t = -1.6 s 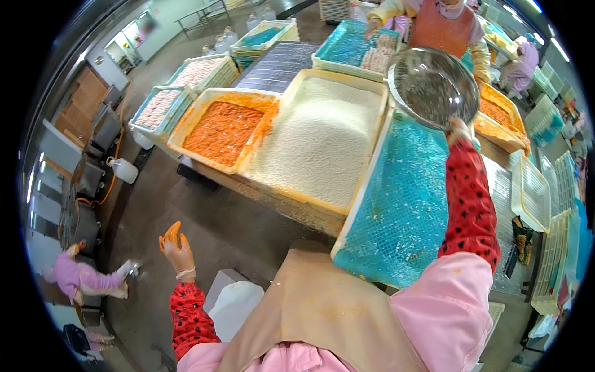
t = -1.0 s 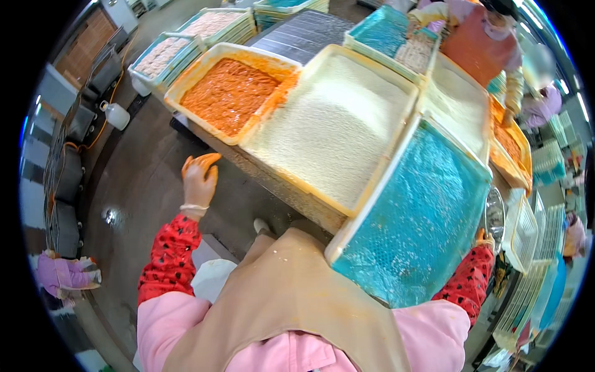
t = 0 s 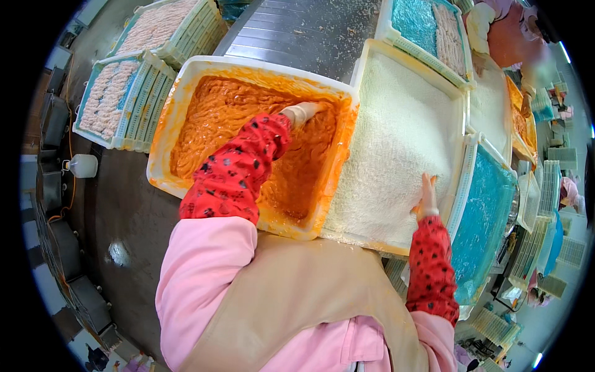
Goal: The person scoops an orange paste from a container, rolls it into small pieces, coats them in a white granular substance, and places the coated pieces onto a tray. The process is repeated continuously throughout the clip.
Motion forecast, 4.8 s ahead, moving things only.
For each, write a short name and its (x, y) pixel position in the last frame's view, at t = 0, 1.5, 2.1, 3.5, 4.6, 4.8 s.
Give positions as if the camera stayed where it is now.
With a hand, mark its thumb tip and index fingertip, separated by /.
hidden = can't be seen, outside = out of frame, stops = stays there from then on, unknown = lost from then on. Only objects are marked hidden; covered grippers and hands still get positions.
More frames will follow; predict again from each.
left hand: (324, 106)/(322, 110) (391, 183)/(394, 181) (290, 161)/(285, 154) (275, 140)/(273, 138) (319, 142)/(322, 136) (309, 140)/(313, 132)
right hand: (426, 174)/(431, 178) (392, 208)/(389, 199) (392, 208)/(391, 200) (395, 206)/(391, 199) (371, 188)/(384, 172) (385, 169)/(382, 166)

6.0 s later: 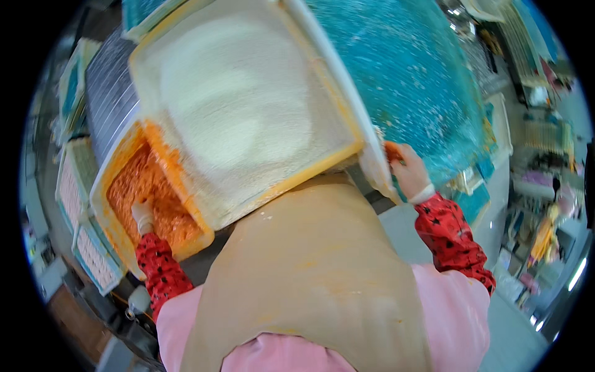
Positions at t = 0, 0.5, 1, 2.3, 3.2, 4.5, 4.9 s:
orange marinated strip: (383, 153) hidden hidden (364, 96) (364, 96) (364, 96) hidden
orange marinated strip: hidden (159, 146) (227, 127) (379, 136) hidden hidden hidden
orange marinated strip: hidden hidden hidden hidden (227, 133) (386, 136) hidden
left hand: (149, 196)/(148, 195) (164, 157)/(172, 148) (153, 159)/(149, 149) (161, 188)/(160, 190) (202, 131)/(201, 123) (144, 178)/(144, 186) (148, 198)/(143, 187)
right hand: (398, 158)/(391, 145) (322, 112)/(313, 102) (239, 145)/(234, 125) (391, 117)/(383, 106) (253, 125)/(255, 120) (400, 125)/(394, 117) (401, 145)/(397, 132)

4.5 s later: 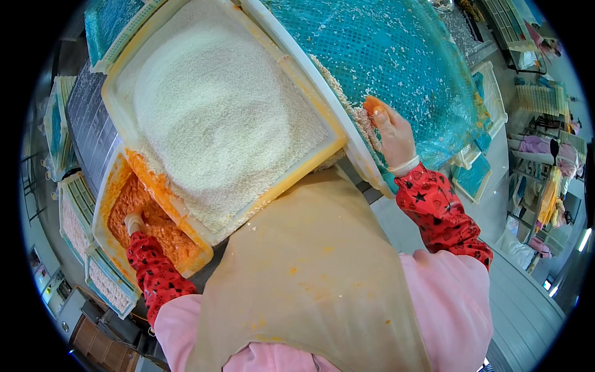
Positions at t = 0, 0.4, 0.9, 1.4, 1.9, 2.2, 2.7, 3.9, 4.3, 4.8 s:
orange marinated strip: hidden hidden (126, 206) (204, 154) (258, 71) outside (281, 8) stops
orange marinated strip: hidden hidden hidden hidden hidden hidden hidden (209, 155) (305, 65) (298, 7)
left hand: (140, 205)/(142, 212) (147, 225)/(140, 215) (122, 215)/(124, 205) (141, 192)/(139, 185) (148, 218)/(137, 221) (145, 223)/(140, 220) (146, 238)/(145, 238) (141, 201)/(139, 191) (154, 221)/(140, 221) (152, 219)/(150, 219)
right hand: (379, 112)/(373, 103) (385, 132)/(378, 119) (304, 101)/(295, 87) (234, 156)/(226, 135) (295, 34)/(282, 41) outside (316, 11)/(307, 17) (205, 167)/(209, 148) (299, 22)/(285, 32) outside

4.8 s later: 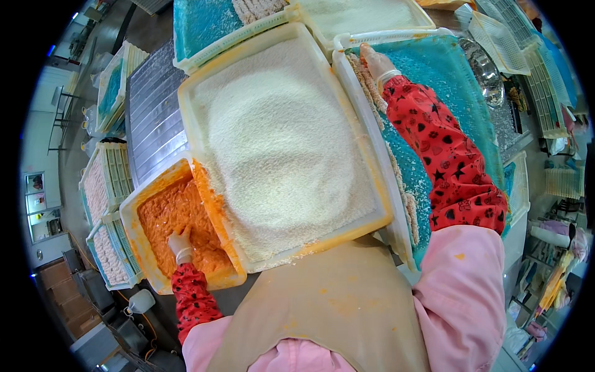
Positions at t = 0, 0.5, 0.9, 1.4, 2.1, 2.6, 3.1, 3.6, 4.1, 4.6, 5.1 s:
orange marinated strip: hidden hidden (232, 207) (254, 191) (254, 191) (254, 191) (276, 181) (283, 175) (319, 192) (405, 169) hidden
left hand: (188, 226)/(185, 225) (181, 223)/(177, 225) (241, 201)/(243, 193) (191, 207)/(188, 202) (214, 214)/(210, 206) (188, 214)/(190, 207) (270, 178)/(272, 172) (201, 200)/(199, 194) (199, 217)/(196, 213) (200, 212)/(197, 208) (174, 208)/(173, 210)
right hand: (361, 45)/(358, 54) (401, 126)/(393, 121) (355, 186)/(345, 181) (308, 193)/(306, 184) (314, 183)/(315, 170) (313, 177)/(313, 171) (312, 178)/(313, 172) (278, 194)/(278, 173) (326, 166)/(310, 171) (416, 145)/(408, 139) (417, 175)/(411, 167)

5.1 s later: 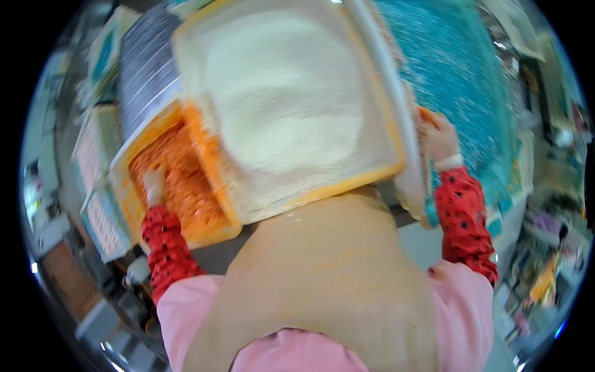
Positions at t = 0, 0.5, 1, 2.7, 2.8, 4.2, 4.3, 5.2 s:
orange marinated strip: hidden (271, 122) (281, 131) (408, 36) stops
orange marinated strip: hidden hidden hidden (225, 120) (241, 121) (292, 112) (321, 109) (415, 38)
left hand: (165, 162)/(164, 164) (233, 133)/(239, 131) (193, 153)/(190, 146) (198, 127)/(203, 119) (212, 124)/(217, 117) (194, 158)/(189, 155) (194, 164)/(184, 157) (201, 156)/(196, 155)
right hand: (426, 120)/(419, 112) (366, 100)/(361, 91) (290, 151)/(292, 129) (384, 104)/(374, 96) (376, 102)/(367, 94) (289, 89)/(276, 101) (325, 79)/(308, 90) (418, 9)/(409, 11)

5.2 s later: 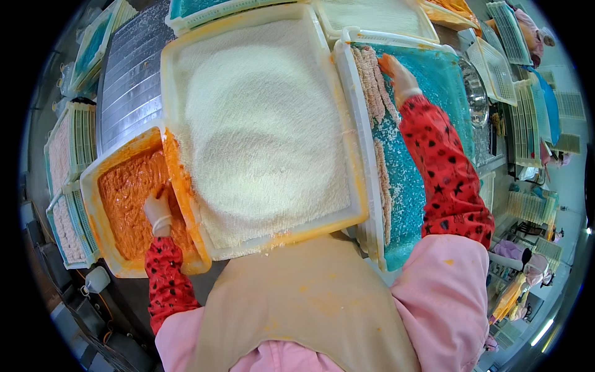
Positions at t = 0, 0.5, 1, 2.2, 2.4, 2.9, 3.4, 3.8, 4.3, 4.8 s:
orange marinated strip: hidden hidden (233, 174) (425, 94) (388, 76) (392, 87) stops
small orange marinated scrap: hidden hidden hidden (245, 189) (245, 189) (245, 189) (245, 183) (310, 133) (299, 133) hidden
orange marinated strip: hidden hidden hidden hidden hidden hidden (150, 182) (182, 181) (250, 181) (289, 161)
left hand: (165, 188)/(160, 186) (143, 175)/(139, 178) (216, 177)/(224, 169) (187, 192)/(181, 181) (182, 192)/(180, 183) (185, 181)/(181, 181) (153, 177)/(153, 175) (174, 192)/(174, 187) (185, 176)/(184, 167) (175, 183)/(166, 174)
right hand: (391, 58)/(382, 57) (416, 139)/(409, 128) (326, 140)/(320, 134) (429, 73)/(418, 77) (395, 44)/(385, 52) (415, 120)/(407, 113) (247, 185)/(252, 173) (314, 132)/(317, 125) (255, 190)/(257, 175) (292, 138)/(278, 145)

